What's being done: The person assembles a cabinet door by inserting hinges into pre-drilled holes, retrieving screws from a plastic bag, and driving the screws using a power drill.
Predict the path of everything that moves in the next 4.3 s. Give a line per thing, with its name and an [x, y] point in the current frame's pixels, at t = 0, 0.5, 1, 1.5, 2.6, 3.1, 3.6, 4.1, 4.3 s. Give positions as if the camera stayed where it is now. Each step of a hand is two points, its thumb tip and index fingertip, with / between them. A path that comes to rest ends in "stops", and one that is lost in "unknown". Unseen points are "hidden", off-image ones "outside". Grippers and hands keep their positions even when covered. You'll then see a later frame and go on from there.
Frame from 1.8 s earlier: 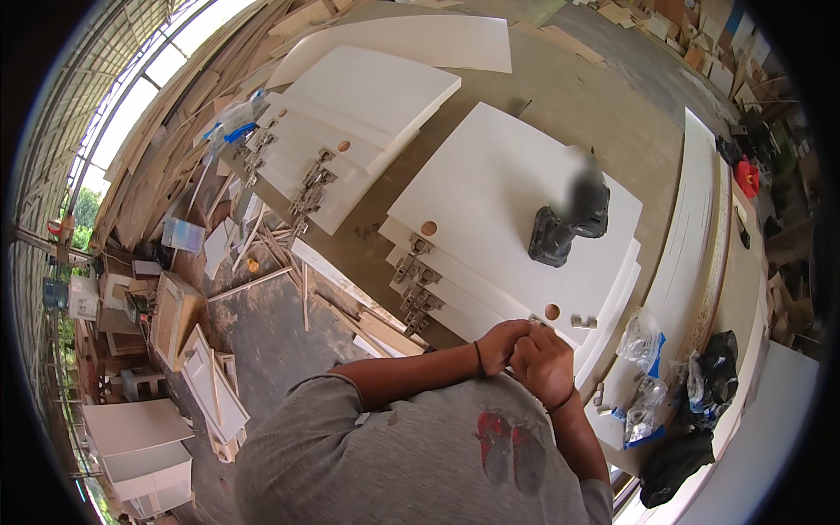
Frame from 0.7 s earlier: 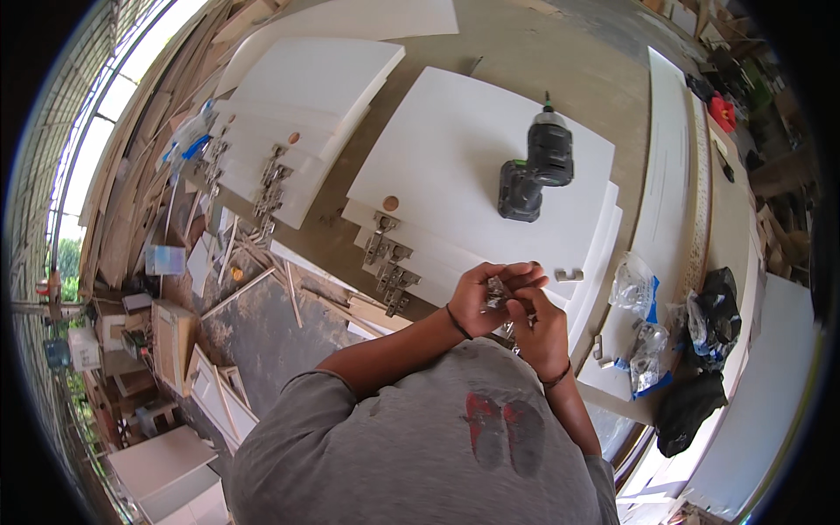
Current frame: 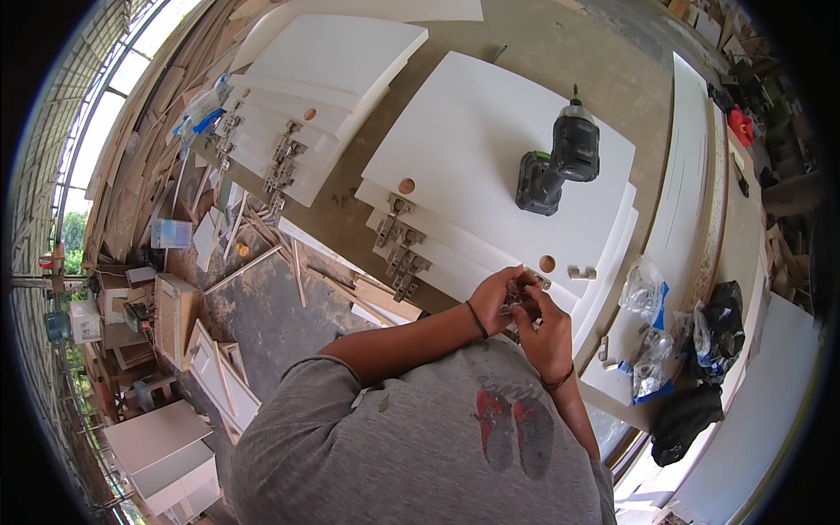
small clear packet of screws: [513, 297] [506, 301] [454, 290] [413, 294] [375, 288] hidden hidden hidden hidden
metal cabinet hinge: [394, 214] [394, 214] [394, 214] [394, 214] [394, 214] [394, 214] [398, 207] [372, 215] [366, 233]
left hand: [520, 268]/[534, 281] [508, 267]/[510, 284] [453, 252]/[449, 270] [413, 262]/[416, 277] [380, 256]/[378, 269] [397, 216]/[380, 229] [401, 222]/[387, 221] [381, 230]/[372, 239] [373, 243]/[365, 254]
right hand: [523, 308]/[529, 291] [517, 315]/[521, 300] [571, 332]/[574, 324] [522, 349]/[524, 344] [474, 332]/[475, 328] [495, 323]/[500, 320] [533, 324]/[533, 321] [526, 293]/[536, 301] [531, 294]/[539, 299]

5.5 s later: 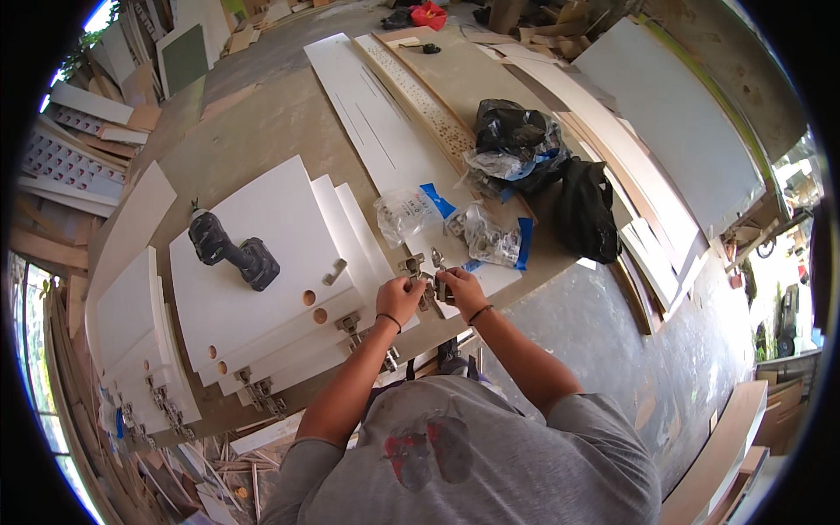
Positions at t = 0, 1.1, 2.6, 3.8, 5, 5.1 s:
small clear packet of screws: hidden [421, 274] [426, 289] [400, 324] hidden hidden
clear plastic hinge bag with blue strip: [501, 164] [501, 164] [501, 164] [499, 165] [488, 147] [486, 143]
left hand: [424, 281]/[409, 294] [396, 260]/[404, 260] [415, 275]/[422, 276] [394, 308]/[401, 297] [380, 362]/[387, 350] [378, 363]/[387, 353]
right hand: [439, 273]/[438, 277] [432, 268]/[440, 276] [450, 255]/[441, 246] [511, 171]/[507, 162] [499, 129]/[492, 124] [503, 128]/[492, 125]

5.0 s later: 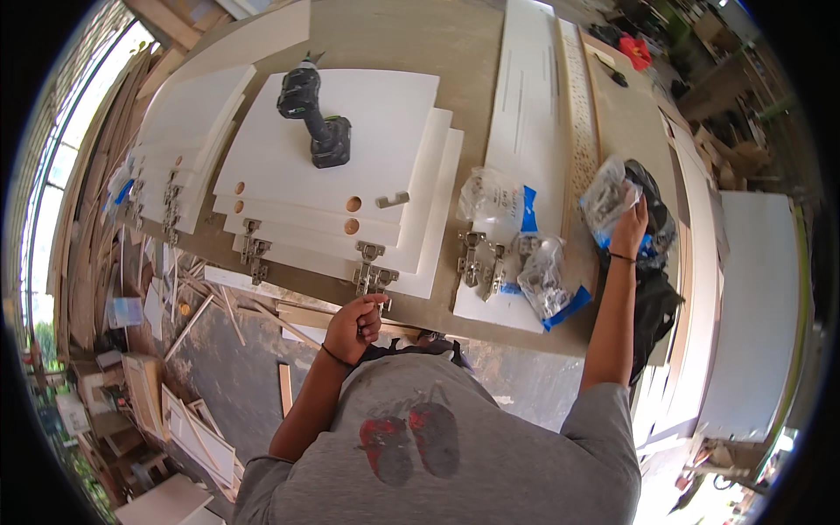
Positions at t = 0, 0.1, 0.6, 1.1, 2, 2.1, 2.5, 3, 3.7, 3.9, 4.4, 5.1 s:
clear plastic hinge bag with blue strip: [608, 201] [610, 197] [369, 375] [325, 377] [298, 360] [300, 353] [293, 397] hidden hidden hidden hidden hidden
left hand: [370, 304]/[384, 299] [367, 304]/[381, 301] [347, 387]/[351, 348] [297, 369]/[306, 369] [285, 376]/[272, 360] [306, 396]/[291, 376] [295, 399]/[289, 391] [304, 414]/[298, 407] [307, 417]/[302, 409] [309, 422]/[305, 414] [300, 436]/[292, 431] [310, 426]/[312, 422]
right hand: [628, 195]/[626, 184] [633, 198]/[626, 186] [381, 332]/[379, 335] [362, 341]/[349, 347] [303, 367]/[307, 367] [294, 372]/[300, 371] [283, 404]/[281, 393] [291, 409]/[298, 412] [303, 414]/[311, 412] [310, 423]/[316, 422] [306, 426]/[314, 434] [309, 433]/[316, 434]

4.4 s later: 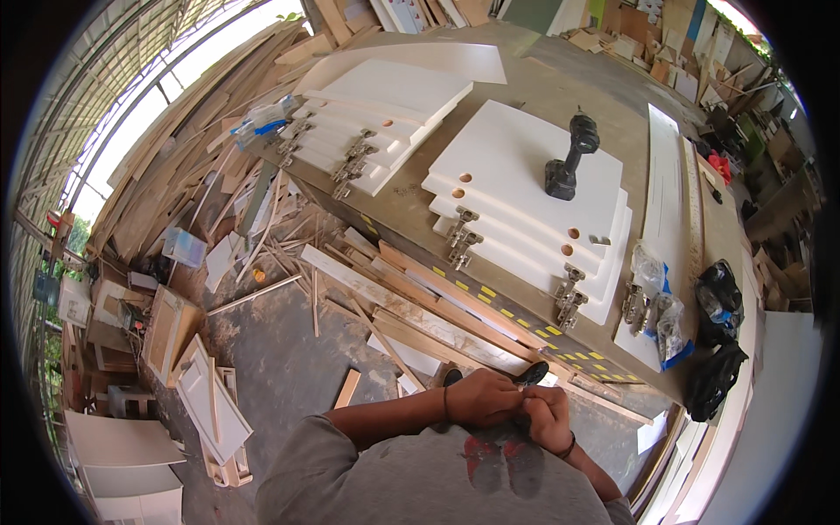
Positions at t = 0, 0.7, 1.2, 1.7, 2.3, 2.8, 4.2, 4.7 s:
left hand: [514, 413]/[510, 405] [518, 407]/[522, 402] [534, 411]/[534, 403] [520, 406]/[519, 400] [515, 399]/[509, 392] [513, 401]/[512, 392] [517, 392]/[501, 384] [521, 392]/[509, 385]
right hand: [527, 401]/[528, 412] [541, 405]/[543, 407] [547, 398]/[540, 404] [535, 390]/[529, 395] [524, 395]/[530, 391] [530, 394]/[534, 390] [525, 389]/[535, 381] [531, 387]/[536, 385]

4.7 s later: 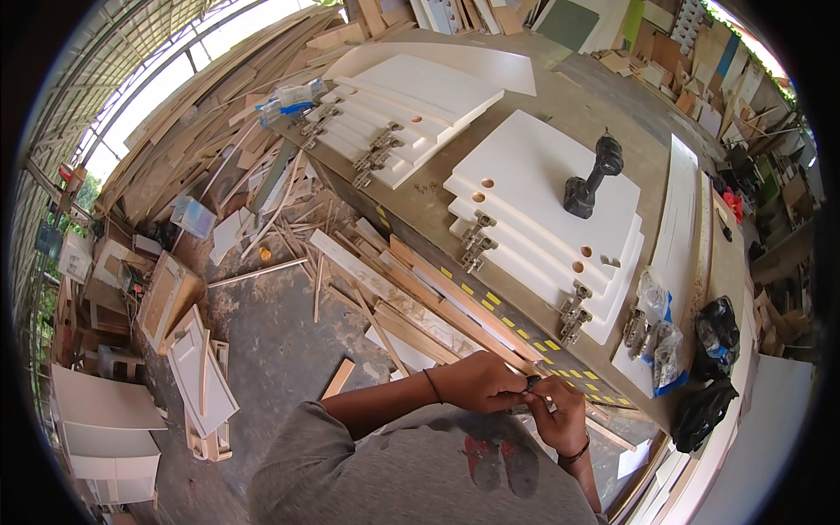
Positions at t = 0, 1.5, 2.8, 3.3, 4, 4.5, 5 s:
clear plastic hinge bag with blue strip: hidden [524, 362] [522, 371] [523, 369] [534, 401] [519, 395] [493, 400]
metal cabinet hinge: hidden hidden hidden hidden [527, 408] [524, 394] [505, 403]
left hand: [518, 401]/[506, 393] [517, 358]/[508, 360] [517, 369]/[517, 365] [511, 374]/[507, 372] [506, 416]/[492, 409] [504, 410]/[488, 401] [488, 404]/[471, 398]
right hand: [528, 397]/[533, 395] [552, 341]/[551, 339] [544, 353]/[548, 358] [530, 376]/[543, 384] [580, 376]/[584, 385] [554, 398]/[556, 381] [525, 408]/[523, 394]

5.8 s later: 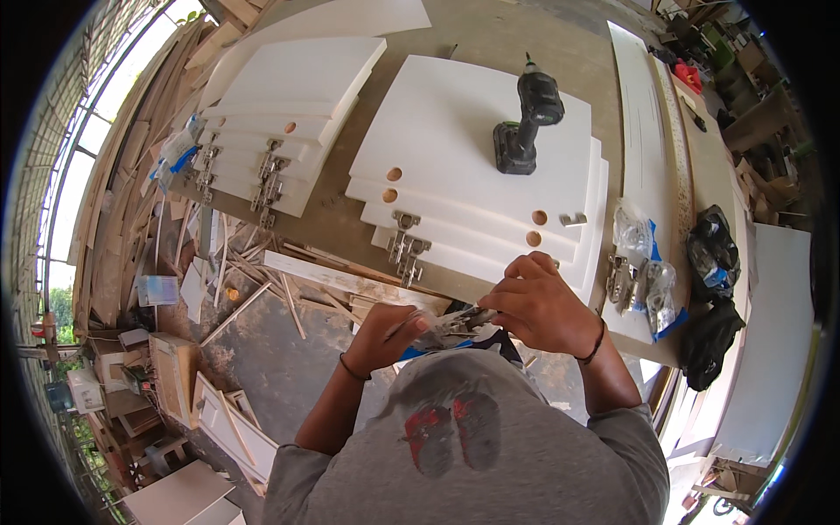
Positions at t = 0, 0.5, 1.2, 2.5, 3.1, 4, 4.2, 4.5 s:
clear plastic hinge bag with blue strip: [440, 333] [474, 275] [491, 246] [418, 230] [425, 226] [457, 244] [421, 260] [382, 260]
metal cabinet hinge: [472, 318] [521, 208] [532, 146] [546, 253] [529, 254] stops
metal cabinet hinge: hidden [481, 273] [487, 244] [404, 229] [414, 225] [469, 246] [463, 222] [443, 180]
left hand: [426, 319]/[416, 330] [455, 257]/[442, 278] [466, 237]/[454, 252] [379, 214]/[384, 222] [399, 210]/[398, 223] [453, 254]/[427, 261] [424, 254]/[400, 262] [364, 257]/[348, 270]
right hand: [502, 321]/[486, 305] [522, 246]/[517, 210] [536, 198]/[540, 173] [553, 287]/[552, 287] [524, 288]/[523, 292] [490, 254]/[486, 240] [498, 228]/[495, 212] [481, 167]/[479, 159]

